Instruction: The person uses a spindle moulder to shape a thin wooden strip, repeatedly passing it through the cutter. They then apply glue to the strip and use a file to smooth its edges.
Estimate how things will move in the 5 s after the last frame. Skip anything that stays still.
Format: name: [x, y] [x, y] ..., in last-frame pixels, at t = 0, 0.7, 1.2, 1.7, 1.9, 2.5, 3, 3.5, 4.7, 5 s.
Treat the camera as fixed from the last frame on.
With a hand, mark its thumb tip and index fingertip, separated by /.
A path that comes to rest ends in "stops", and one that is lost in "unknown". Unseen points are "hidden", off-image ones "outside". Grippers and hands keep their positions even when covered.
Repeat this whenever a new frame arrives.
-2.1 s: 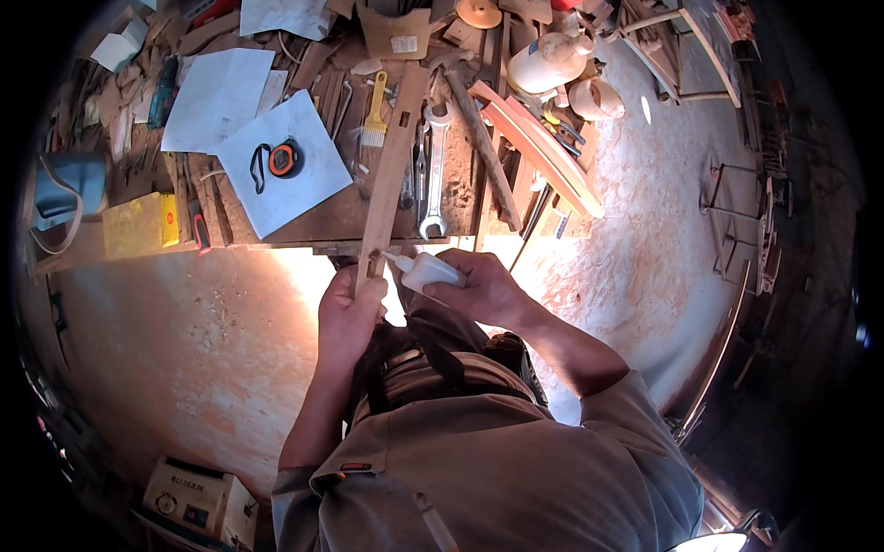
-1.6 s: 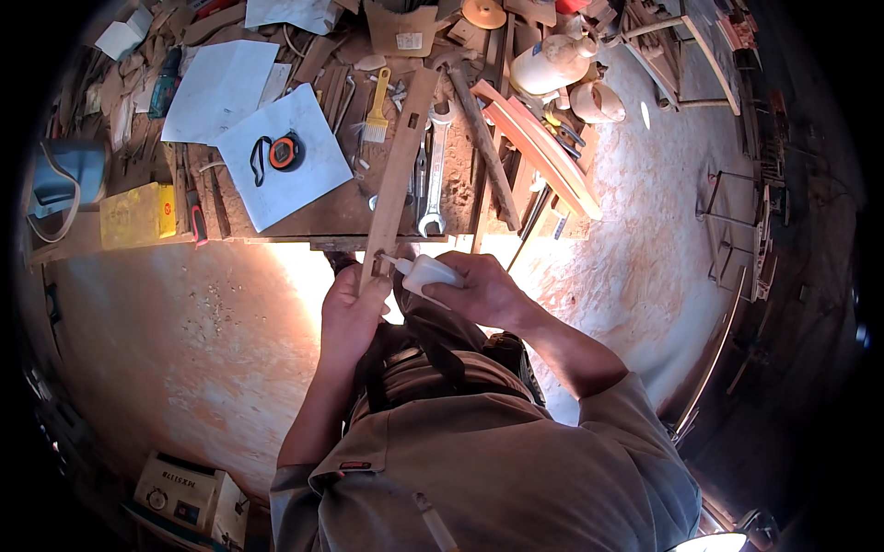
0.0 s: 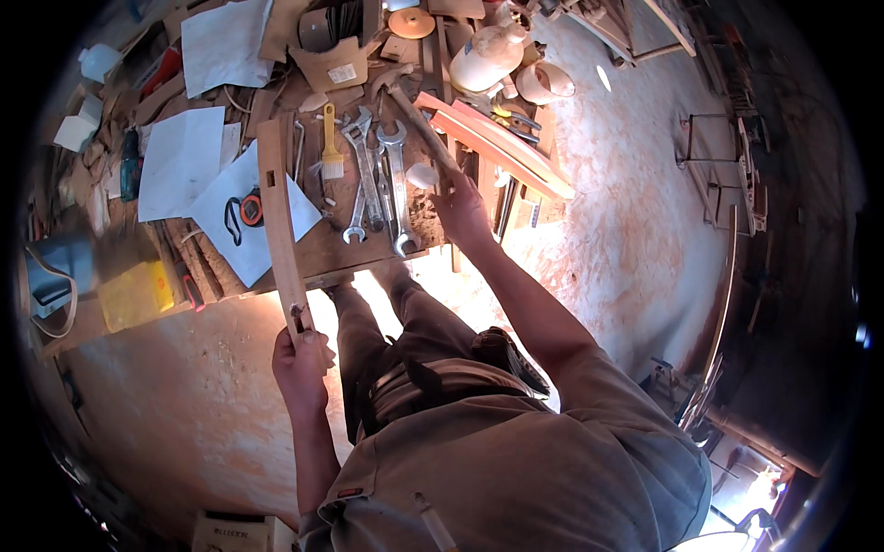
wooden strip with mortise slots: [279, 232] [319, 271] [337, 301] [333, 339] [333, 333] [335, 324] stops
claw hammer: [432, 144] [432, 144] [430, 145] [440, 141] [452, 144] [498, 264] [393, 378] [394, 387] [396, 386] [401, 366]
left hand: [308, 332]/[312, 332] [344, 356]/[350, 358] [363, 382]/[368, 388] [361, 413]/[363, 414] [357, 407]/[359, 408] [356, 388]/[358, 387] [367, 385]/[369, 387] [365, 383]/[367, 388] [365, 384]/[368, 384] [349, 387]/[352, 382]
right hand: [437, 197]/[447, 180] [512, 232]/[515, 224] [455, 211]/[468, 191] [457, 190]/[462, 189] [470, 193]/[468, 196] [488, 294]/[490, 287] [437, 383]/[430, 364] [436, 390]/[428, 372] [437, 390]/[430, 367] [441, 378]/[435, 357]

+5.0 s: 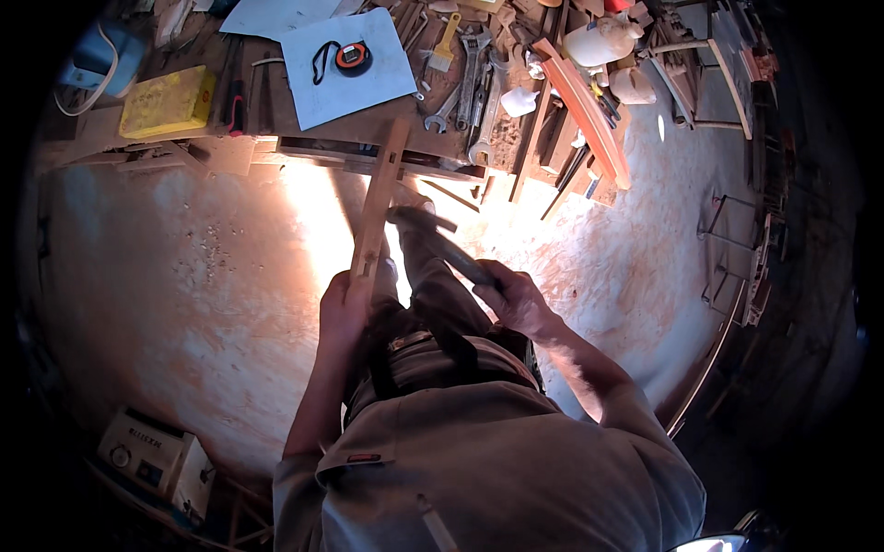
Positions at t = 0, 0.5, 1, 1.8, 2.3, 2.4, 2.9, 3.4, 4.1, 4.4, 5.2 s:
wooden strip with mortise slots: [376, 207] [375, 210] [379, 207] [379, 207] [381, 204] [376, 210] [377, 197] [351, 178] [266, 39] [260, 14] [407, 221]
claw hammer: [450, 251] [439, 266] [419, 270] [415, 279] [417, 280] [419, 279] [439, 279] [586, 160] [590, 132] [590, 130] [617, 155]
left hand: [361, 279]/[362, 278] [359, 287]/[339, 273] [359, 287]/[341, 273] [359, 285]/[341, 271] [359, 282]/[341, 268] [359, 284]/[341, 271] [355, 284]/[341, 270] [340, 289]/[331, 266] [294, 241]/[299, 195] [290, 243]/[293, 192] [336, 291]/[331, 254]
right hand: [475, 293]/[474, 269] [467, 301]/[463, 280] [448, 301]/[448, 282] [444, 304]/[444, 282] [447, 302]/[446, 279] [447, 305]/[446, 282] [459, 300]/[464, 280] [584, 196]/[591, 198] [595, 157]/[606, 151] [595, 157]/[605, 148] [482, 205]/[475, 157]

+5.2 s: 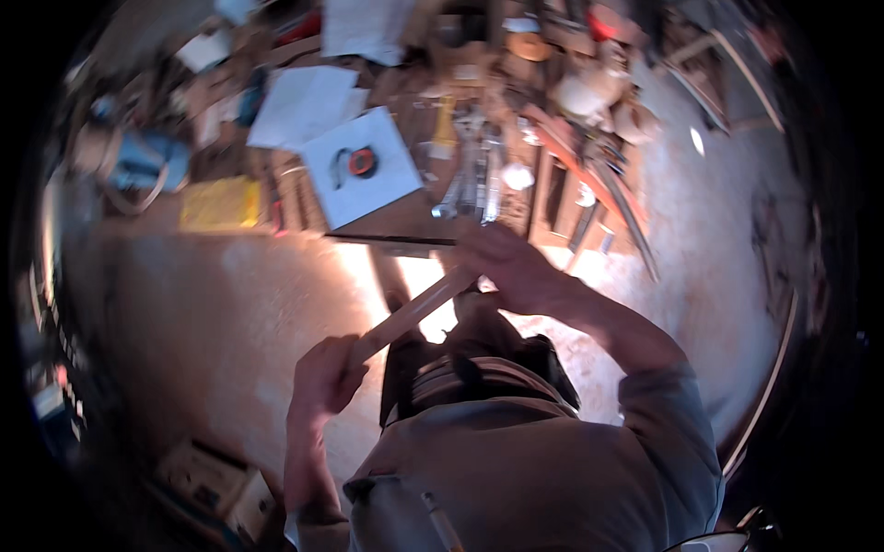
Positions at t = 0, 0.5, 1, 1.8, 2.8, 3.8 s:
wooden strip with mortise slots: [412, 313] [349, 288] [289, 253] [350, 322] [287, 343] [284, 340]
wooden workbench drawer: [403, 244] [403, 244] [403, 244] [403, 244] [404, 241] [419, 268]
left hand: [362, 367]/[357, 341] [269, 298]/[257, 269] [330, 321]/[333, 306] [337, 374]/[333, 376] [273, 386]/[269, 392] [268, 385]/[263, 391]
right hand: [479, 290]/[463, 252] [391, 336]/[404, 320] [327, 338]/[334, 305] [441, 296]/[449, 285] [440, 252]/[433, 247] [438, 299]/[426, 293]

